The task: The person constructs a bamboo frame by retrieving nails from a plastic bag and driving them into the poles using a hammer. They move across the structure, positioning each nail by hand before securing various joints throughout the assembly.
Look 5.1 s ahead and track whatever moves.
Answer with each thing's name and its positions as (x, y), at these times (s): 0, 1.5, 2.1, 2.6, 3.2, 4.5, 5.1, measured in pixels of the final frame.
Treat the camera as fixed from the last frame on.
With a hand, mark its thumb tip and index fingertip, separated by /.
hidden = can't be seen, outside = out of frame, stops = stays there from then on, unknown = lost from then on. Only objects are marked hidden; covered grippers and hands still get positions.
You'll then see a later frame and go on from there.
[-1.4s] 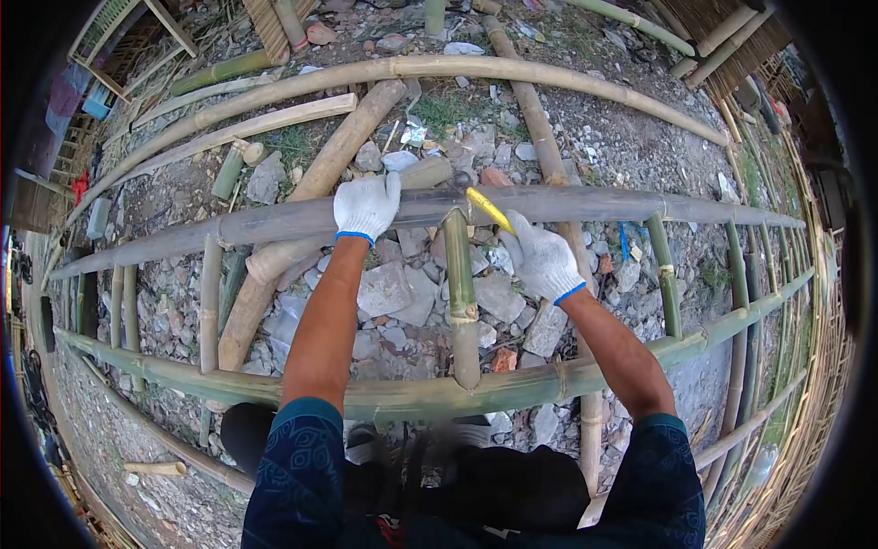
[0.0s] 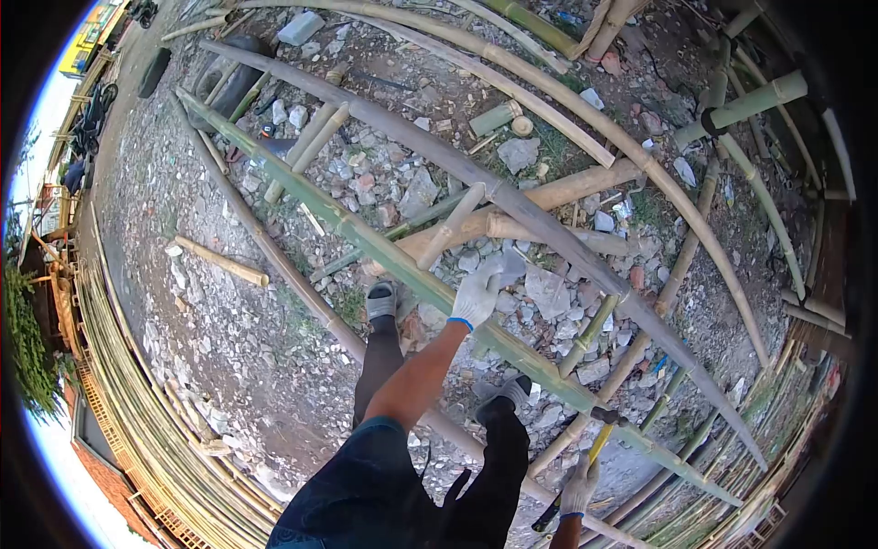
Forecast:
yellow-handled hammer: (595, 450) (403, 406) (400, 237) (405, 248) stops
clear plastic bag of nails: (506, 268) (354, 147) (363, 181) (371, 181) stops
left hand: (498, 273)/(497, 265) (349, 160)/(351, 160) (362, 174)/(368, 177) (371, 191)/(380, 187) (378, 183)/(383, 183) stops
right hand: (586, 455)/(581, 457) (391, 405)/(385, 411) (383, 238)/(396, 234) (389, 246)/(397, 244) stops

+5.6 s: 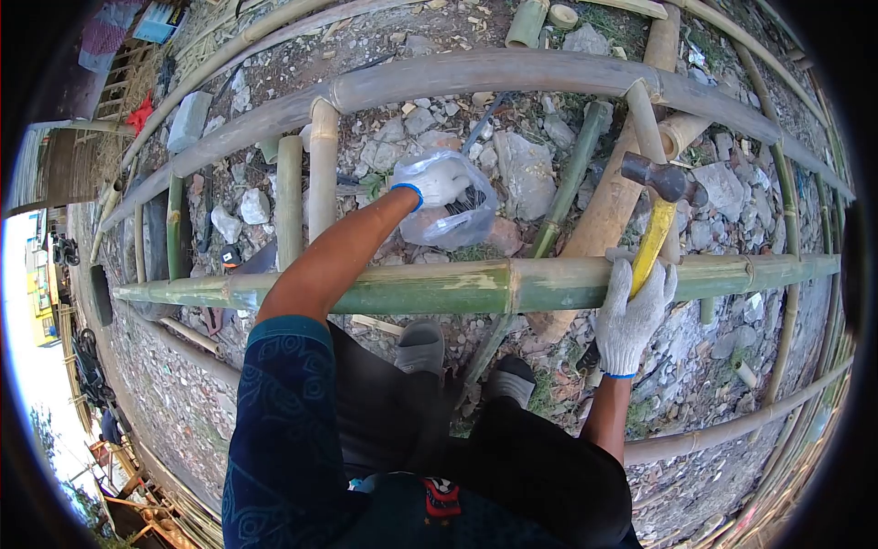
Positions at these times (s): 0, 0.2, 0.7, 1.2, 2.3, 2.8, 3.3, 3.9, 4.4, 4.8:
yellow-handled hammer: (654, 236) (655, 236) (642, 235) (638, 237) (722, 347) (765, 335) (743, 324) (738, 322) (749, 338) (774, 337)
left hand: (467, 183)/(465, 191) (461, 198)/(457, 195) (472, 202)/(466, 195) (467, 200)/(460, 193) (702, 269)/(699, 258) (694, 272)/(699, 244) (691, 273)/(699, 245) (648, 321)/(641, 255) (640, 300)/(632, 258) (638, 300)/(633, 262)
right hand: (622, 262)/(626, 255) (622, 262)/(627, 255) (623, 264)/(633, 258) (622, 269)/(639, 265) (702, 369)/(704, 355) (746, 370)/(781, 327) (733, 362)/(758, 323) (726, 365)/(750, 322) (734, 374)/(763, 335) (731, 379)/(770, 345)

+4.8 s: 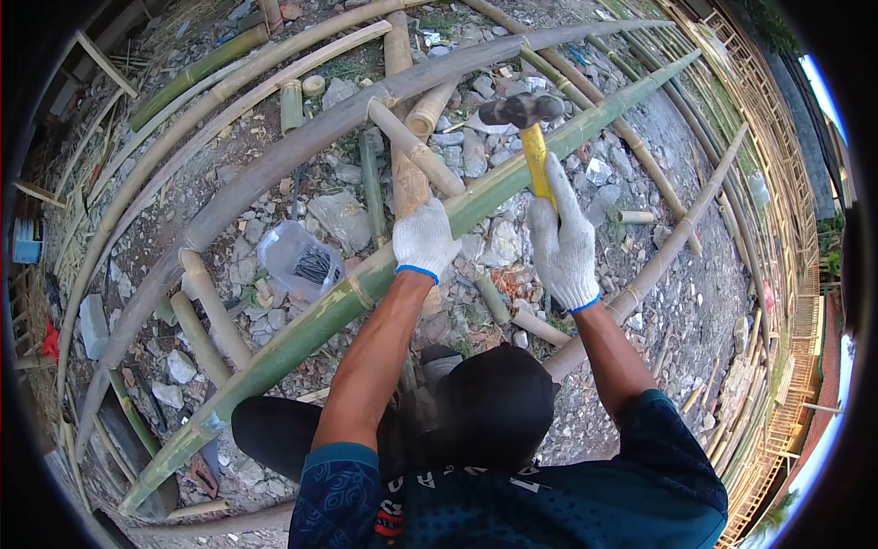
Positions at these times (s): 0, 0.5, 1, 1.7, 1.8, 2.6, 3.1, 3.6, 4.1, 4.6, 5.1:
yellow-handled hammer: (538, 165) (500, 208) (505, 187) (503, 209) (502, 209) (496, 220) (498, 220) (498, 218) (496, 217) (488, 224) (491, 223)
left hand: (455, 236)/(432, 217) (450, 229)/(431, 209) (449, 238)/(434, 214) (402, 217)/(381, 202) (311, 208)/(306, 218) (312, 256)/(308, 256) (311, 259)/(305, 260) (297, 261)/(295, 259) (310, 262)/(305, 261) (321, 260)/(315, 257) (299, 247)/(294, 251)
right hand: (535, 216)/(539, 171) (512, 229)/(507, 193) (519, 218)/(515, 178) (505, 234)/(513, 201) (504, 236)/(511, 203) (490, 243)/(506, 218) (488, 243)/(503, 222) (492, 239)/(511, 213) (488, 242)/(505, 217) stops

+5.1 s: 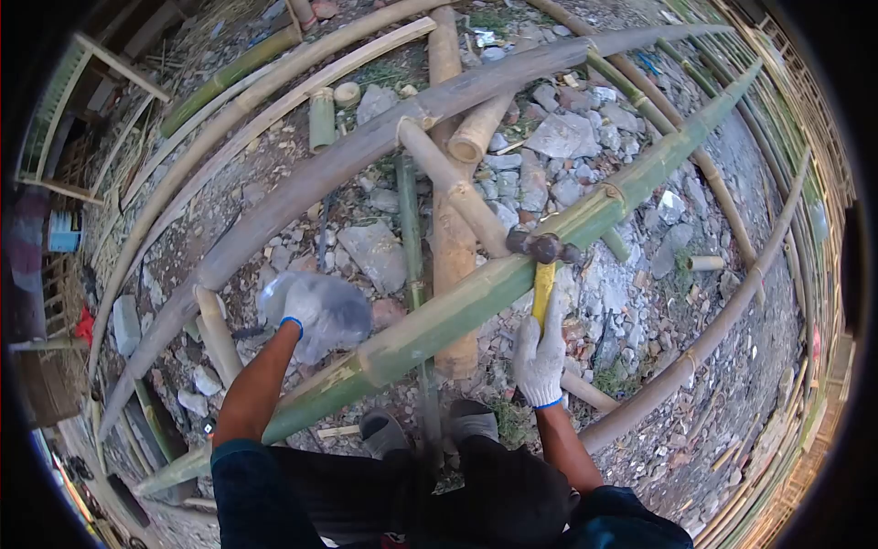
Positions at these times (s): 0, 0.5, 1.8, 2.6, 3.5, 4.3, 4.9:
yellow-handled hammer: (542, 292) (549, 285) (421, 110) (418, 80) (407, 59) (423, 127) (423, 124)
left hand: (326, 283)/(321, 285) (281, 316)/(284, 301) (394, 110)/(388, 106) (379, 108)/(380, 103) (357, 111)/(365, 97) (277, 242)/(284, 249) (332, 302)/(333, 297)
right hand: (531, 320)/(556, 286) (536, 318)/(559, 285) (440, 144)/(435, 99) (427, 125)/(434, 73) (417, 102)/(420, 51) (432, 149)/(420, 106) (440, 147)/(425, 108)

